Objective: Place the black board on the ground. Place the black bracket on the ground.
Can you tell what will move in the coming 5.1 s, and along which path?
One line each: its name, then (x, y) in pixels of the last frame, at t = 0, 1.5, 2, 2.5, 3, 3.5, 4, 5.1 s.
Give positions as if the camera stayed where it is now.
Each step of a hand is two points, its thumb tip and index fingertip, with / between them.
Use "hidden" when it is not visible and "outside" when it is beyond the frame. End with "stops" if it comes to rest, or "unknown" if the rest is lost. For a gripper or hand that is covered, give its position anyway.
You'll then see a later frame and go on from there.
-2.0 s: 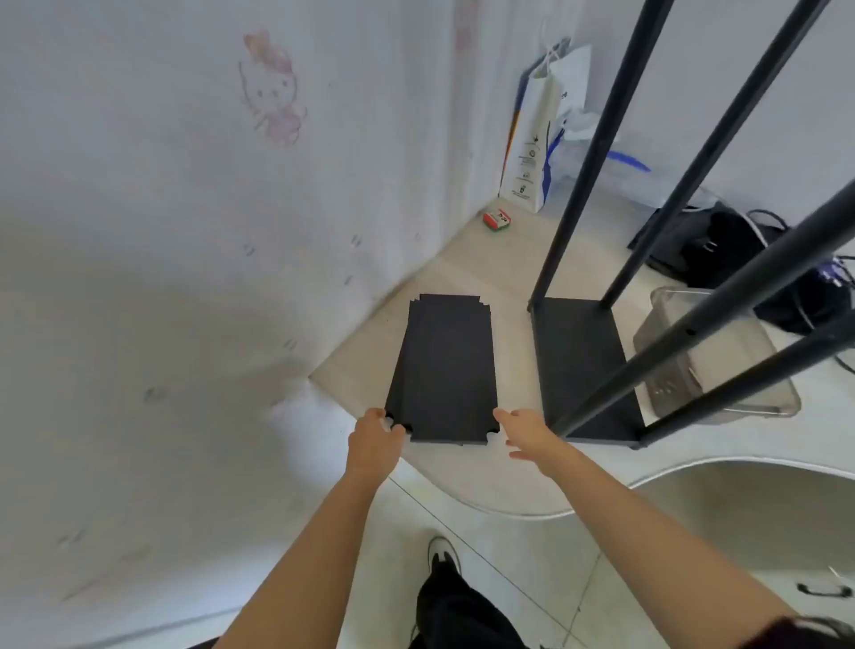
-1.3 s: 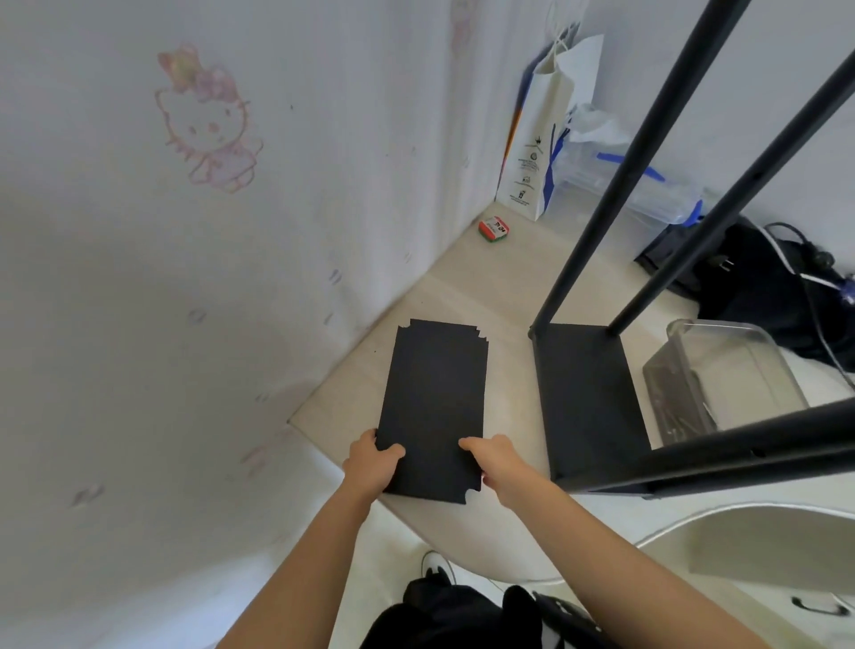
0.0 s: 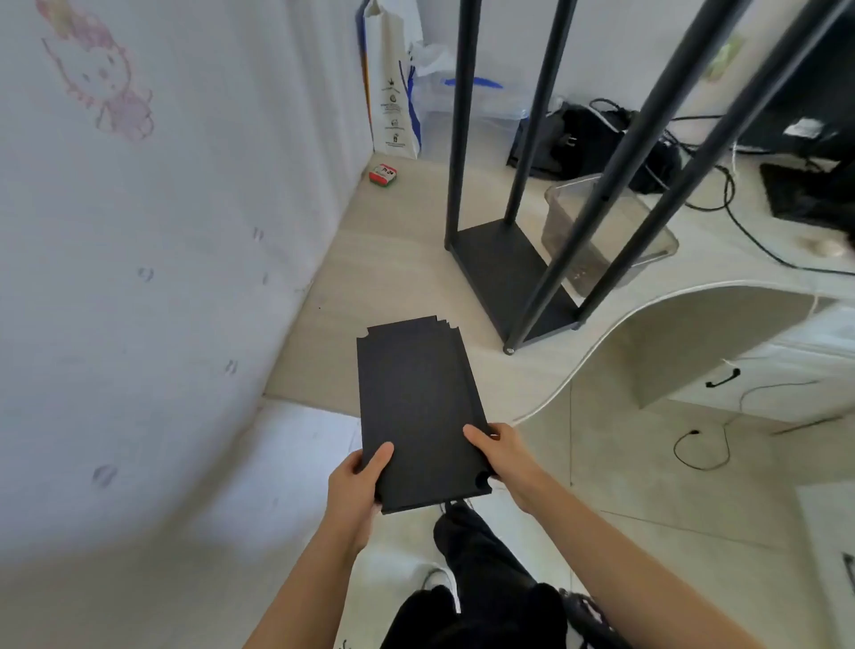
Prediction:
stack of black notched boards: (419, 412) outside outside outside (743, 639) (720, 633) (715, 631) outside
left hand: (388, 447)/(387, 450) outside outside outside/(797, 631) (713, 635)/(719, 601) (685, 633)/(695, 596) (674, 625)/(683, 599) (834, 620)/(833, 607)
right hand: (465, 426)/(473, 431) outside outside outside outside outside outside outside

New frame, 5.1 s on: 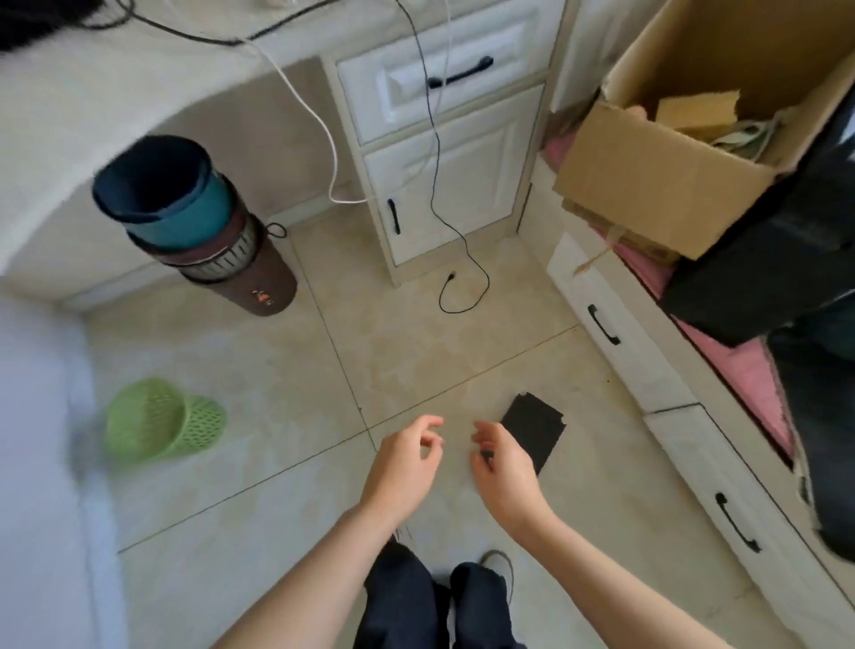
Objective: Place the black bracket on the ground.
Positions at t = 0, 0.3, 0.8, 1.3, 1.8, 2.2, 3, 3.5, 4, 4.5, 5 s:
black four-post bracket frame: hidden outside outside outside outside outside outside outside outside (431, 198) (752, 491)
left hand: (437, 437)/(443, 418) (268, 496)/(278, 461) outside outside outside unknown
right hand: (476, 451)/(476, 421) (351, 470)/(349, 423) outside outside outside unknown

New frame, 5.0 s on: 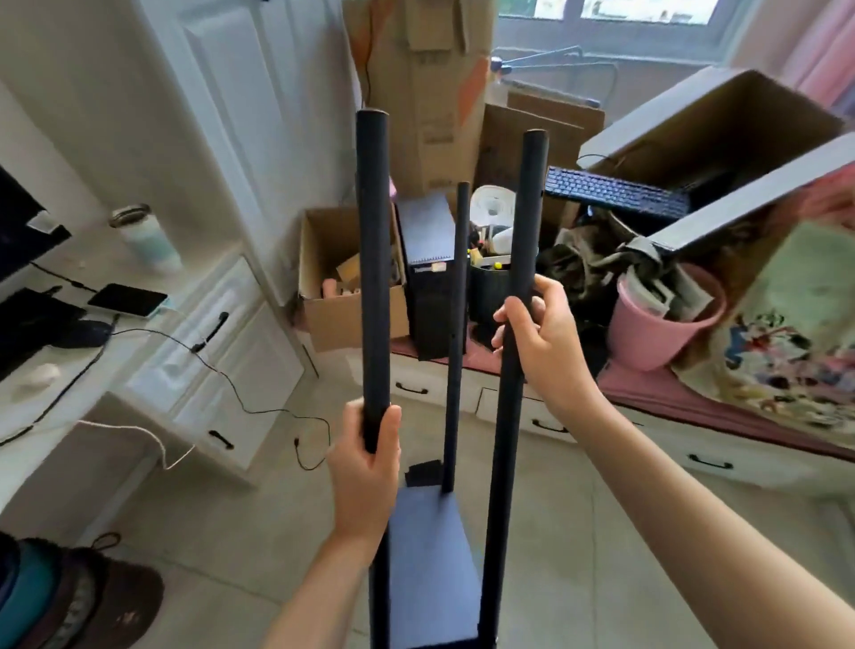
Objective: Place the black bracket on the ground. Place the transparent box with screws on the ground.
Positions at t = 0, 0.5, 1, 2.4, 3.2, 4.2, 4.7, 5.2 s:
black four-post bracket frame: (434, 428) (502, 473) (588, 471) (551, 476) (544, 497) (544, 482) stops
left hand: (396, 410)/(390, 424) (476, 365)/(474, 365) (601, 423)/(602, 406) (559, 479)/(560, 469) (563, 535)/(564, 511) (560, 532)/(567, 520) (444, 609)/(444, 589) outside
right hand: (507, 299)/(511, 278) (576, 378)/(579, 364) (677, 439)/(682, 431) (623, 484)/(621, 471) (624, 533)/(614, 525) (631, 518)/(620, 506) (500, 548)/(488, 533) outside

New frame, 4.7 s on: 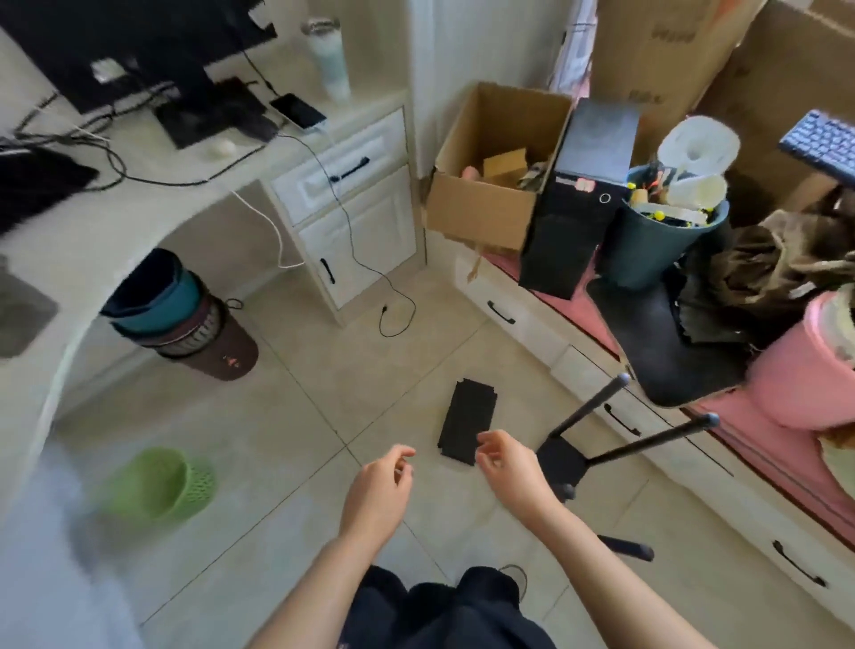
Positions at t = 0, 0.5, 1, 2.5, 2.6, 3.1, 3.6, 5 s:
transparent box with screws: (19, 310) (19, 310) (19, 310) (53, 334) (61, 336) (89, 332) (203, 330) (549, 459)
left hand: (405, 462)/(414, 451) (146, 479)/(159, 459) outside outside outside outside (28, 266)/(35, 269) (523, 360)/(527, 358)
right hand: (479, 450)/(477, 435) (235, 433)/(240, 416) (55, 378)/(61, 373) outside outside (36, 293)/(30, 305) (174, 299)/(162, 309) (644, 502)/(636, 494)

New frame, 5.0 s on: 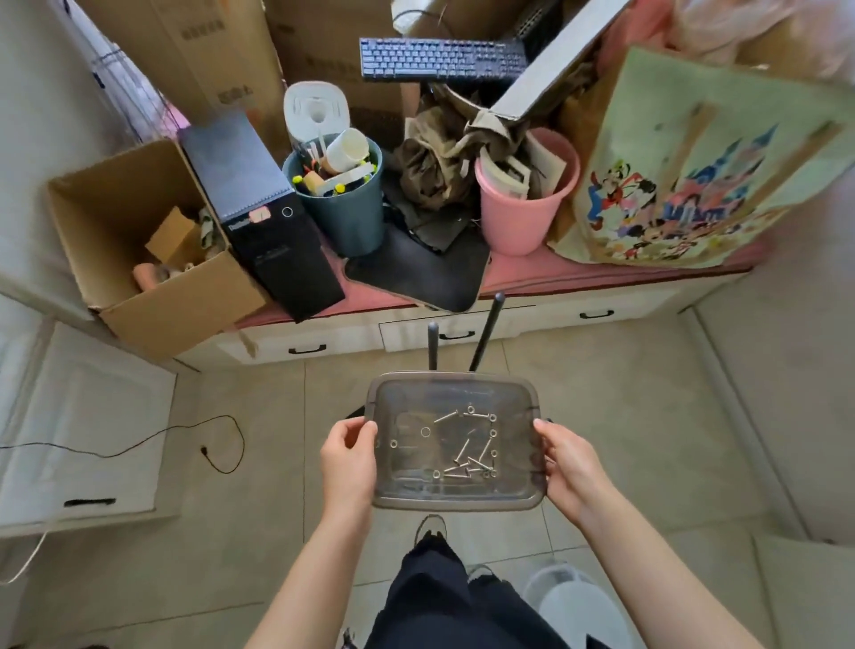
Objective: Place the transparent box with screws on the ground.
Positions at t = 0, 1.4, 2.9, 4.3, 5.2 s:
transparent box with screws: (454, 442) (734, 363) (573, 418) (558, 413) (561, 414)
left hand: (368, 422)/(369, 419) (644, 339)/(643, 335) (544, 420)/(538, 416) (537, 425)/(538, 415) (541, 427)/(543, 422)
right hand: (531, 427)/(523, 428) (805, 372)/(798, 371) (601, 406)/(598, 400) (573, 412)/(580, 403) (577, 419)/(577, 411)

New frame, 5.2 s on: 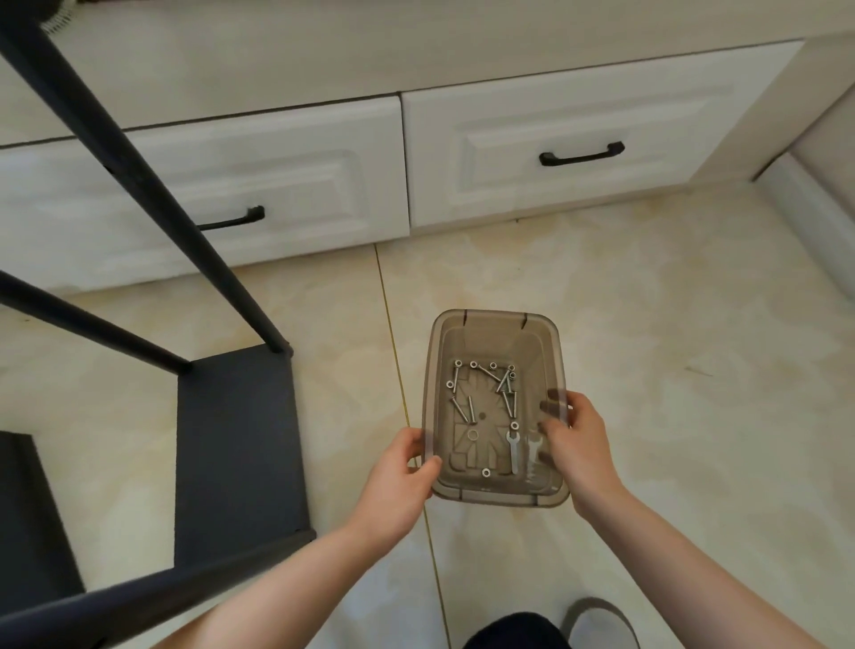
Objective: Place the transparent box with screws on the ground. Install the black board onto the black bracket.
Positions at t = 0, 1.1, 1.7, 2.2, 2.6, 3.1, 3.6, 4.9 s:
black four-post bracket frame: (167, 415) (167, 415) (167, 415) (202, 295) (230, 295) (250, 296) (240, 309) (240, 295)
transparent box with screws: (494, 408) (488, 448) stops
left hand: (434, 452)/(441, 436) (299, 608)/(316, 555) outside outside outside outside outside/(80, 519) outside
right hand: (542, 419)/(542, 395) (500, 482)/(494, 438) unknown

